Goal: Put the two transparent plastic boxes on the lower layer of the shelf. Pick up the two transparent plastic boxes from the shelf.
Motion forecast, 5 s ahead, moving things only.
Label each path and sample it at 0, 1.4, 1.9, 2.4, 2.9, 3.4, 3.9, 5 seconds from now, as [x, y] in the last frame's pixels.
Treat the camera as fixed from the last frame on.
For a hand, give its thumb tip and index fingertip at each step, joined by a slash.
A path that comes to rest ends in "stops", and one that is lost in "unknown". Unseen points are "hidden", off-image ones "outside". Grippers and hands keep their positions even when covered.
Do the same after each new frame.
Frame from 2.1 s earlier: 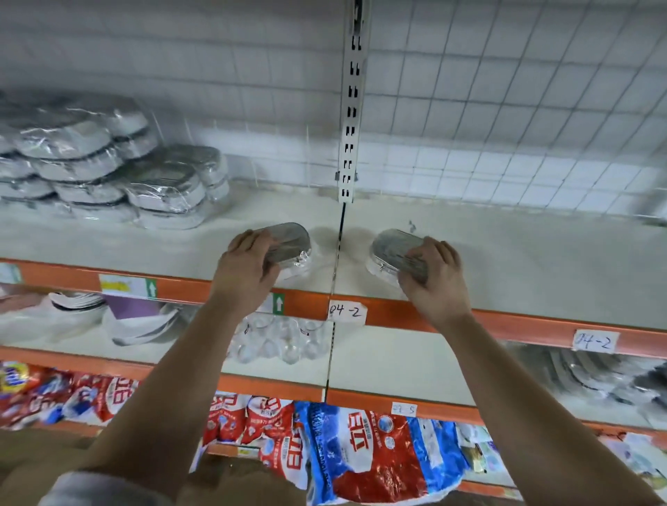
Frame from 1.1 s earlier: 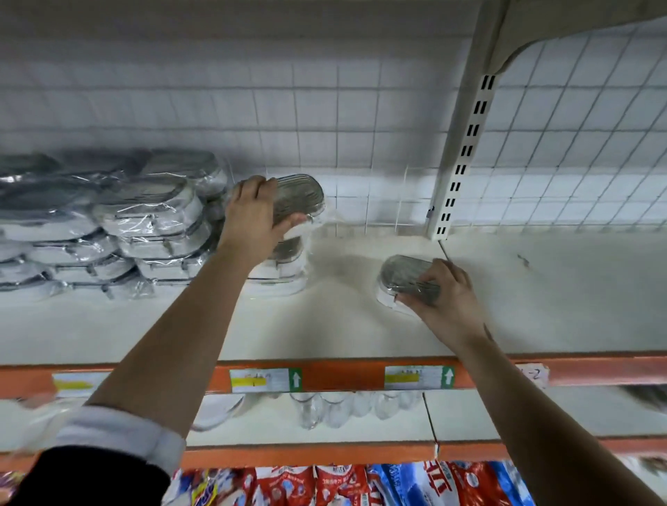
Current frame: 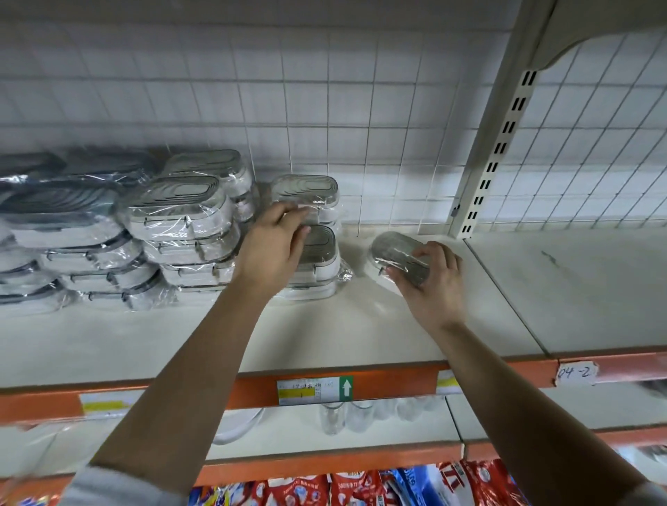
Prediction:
wrapped transparent plastic box: [399, 260] [292, 229] stops
left hand: [304, 225]/[304, 211] [301, 307]/[298, 311] [602, 411]/[584, 395] outside outside outside outside outside
right hand: [389, 272]/[414, 257] [393, 260]/[389, 250] outside outside outside outside outside outside

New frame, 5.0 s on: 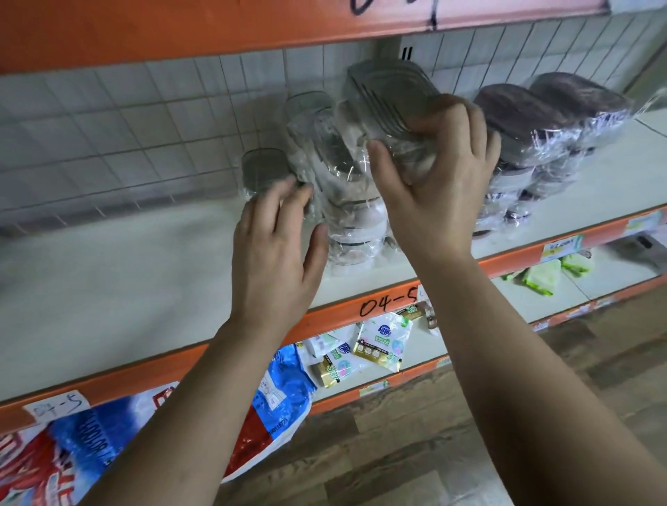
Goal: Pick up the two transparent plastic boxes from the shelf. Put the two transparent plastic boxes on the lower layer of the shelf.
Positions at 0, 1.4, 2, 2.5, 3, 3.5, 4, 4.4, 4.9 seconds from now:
wrapped transparent plastic box: [394, 110] [512, 240] hidden hidden hidden hidden hidden hidden hidden
wrapped transparent plastic box: [342, 157] [330, 225] hidden hidden hidden hidden hidden hidden hidden
left hand: [318, 220]/[303, 188] [364, 260]/[329, 246] unknown
right hand: [381, 138]/[417, 137] [482, 272]/[527, 271] unknown

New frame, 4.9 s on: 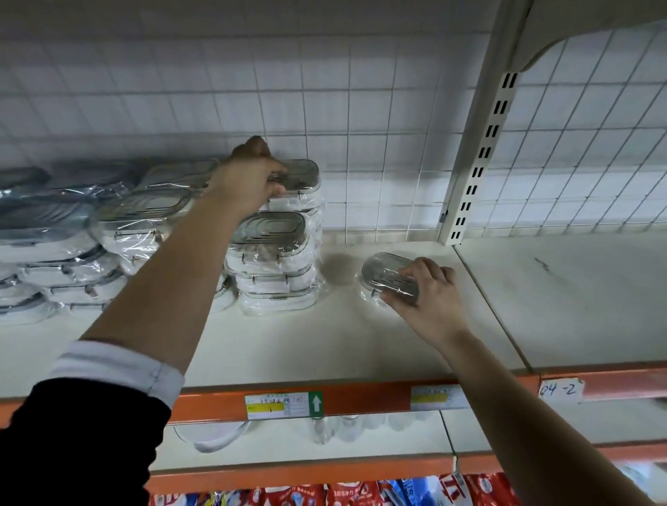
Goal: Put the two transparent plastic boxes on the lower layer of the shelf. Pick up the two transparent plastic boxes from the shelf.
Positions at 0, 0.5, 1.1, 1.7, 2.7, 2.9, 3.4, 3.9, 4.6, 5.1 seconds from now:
wrapped transparent plastic box: [389, 279] [354, 202] [257, 215] stops
left hand: [281, 187]/[282, 166] [260, 265]/[251, 272] [261, 310]/[256, 323] [316, 325]/[311, 330] outside outside outside outside outside outside
right hand: [382, 293]/[402, 273] [344, 224]/[371, 201] [251, 225]/[266, 201] [387, 253]/[386, 238] outside outside outside outside outside outside

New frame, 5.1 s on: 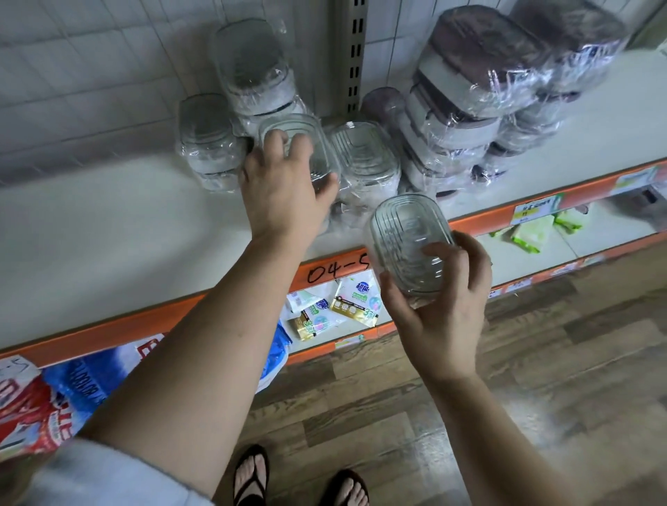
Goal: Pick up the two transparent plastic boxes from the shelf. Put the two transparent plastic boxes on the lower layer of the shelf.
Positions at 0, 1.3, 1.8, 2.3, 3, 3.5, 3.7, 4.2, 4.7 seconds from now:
wrapped transparent plastic box: [297, 149] hidden hidden hidden hidden outside outside outside outside

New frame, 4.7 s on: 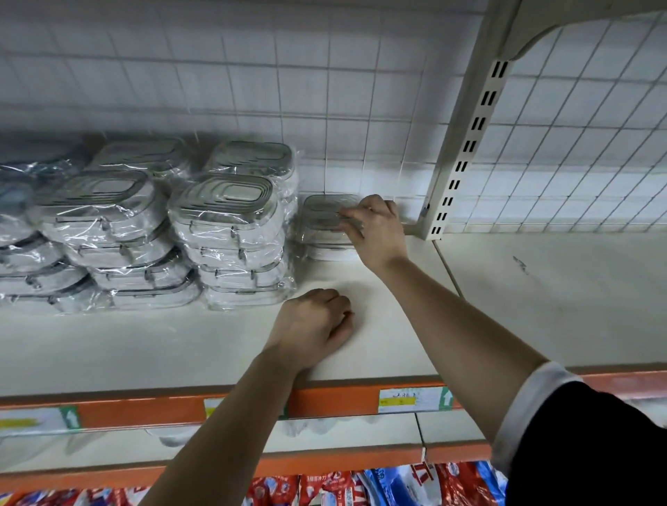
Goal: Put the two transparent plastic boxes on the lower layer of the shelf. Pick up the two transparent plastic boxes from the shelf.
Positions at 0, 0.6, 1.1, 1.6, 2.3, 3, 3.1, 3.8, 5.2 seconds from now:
left hand: [350, 314]/[341, 317] [418, 325]/[407, 320] outside outside outside/[655, 427] [662, 411]/[645, 395] [659, 408]/[650, 389] [663, 416]/[640, 406] outside
right hand: [341, 223]/[342, 214] [494, 320]/[486, 306] outside outside outside outside outside outside outside

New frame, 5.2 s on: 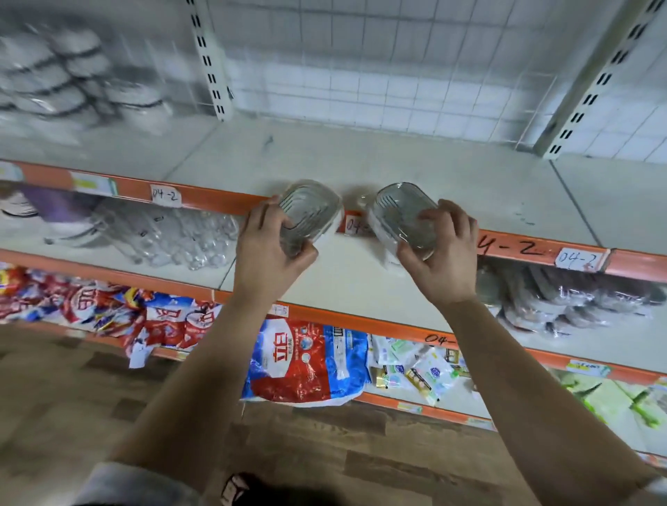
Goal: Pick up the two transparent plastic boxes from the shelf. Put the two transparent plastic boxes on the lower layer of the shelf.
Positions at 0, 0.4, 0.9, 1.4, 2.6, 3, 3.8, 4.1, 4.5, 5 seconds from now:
wrapped transparent plastic box: [402, 219] [290, 180] [209, 152] [161, 119] [29, 79] [20, 76] [29, 90] hidden hidden hidden
wrapped transparent plastic box: [308, 214] [206, 168] [177, 152] [138, 125] [107, 129] [107, 129] [107, 129] hidden hidden hidden
left hand: [305, 244]/[287, 228] [201, 186]/[205, 162] [184, 169]/[170, 147] [134, 139]/[125, 119] [34, 135]/[44, 146] [27, 132]/[36, 145] [163, 189]/[174, 187] [260, 267]/[273, 261] [339, 322]/[344, 312] [398, 320]/[400, 312]
right hand: [403, 243]/[419, 222] [320, 196]/[322, 183] [229, 178]/[250, 167] [181, 147]/[204, 139] [75, 111]/[102, 100] [78, 105]/[97, 89] [201, 184]/[223, 180] [304, 273]/[321, 264] [377, 330]/[391, 320] [423, 334]/[435, 325]

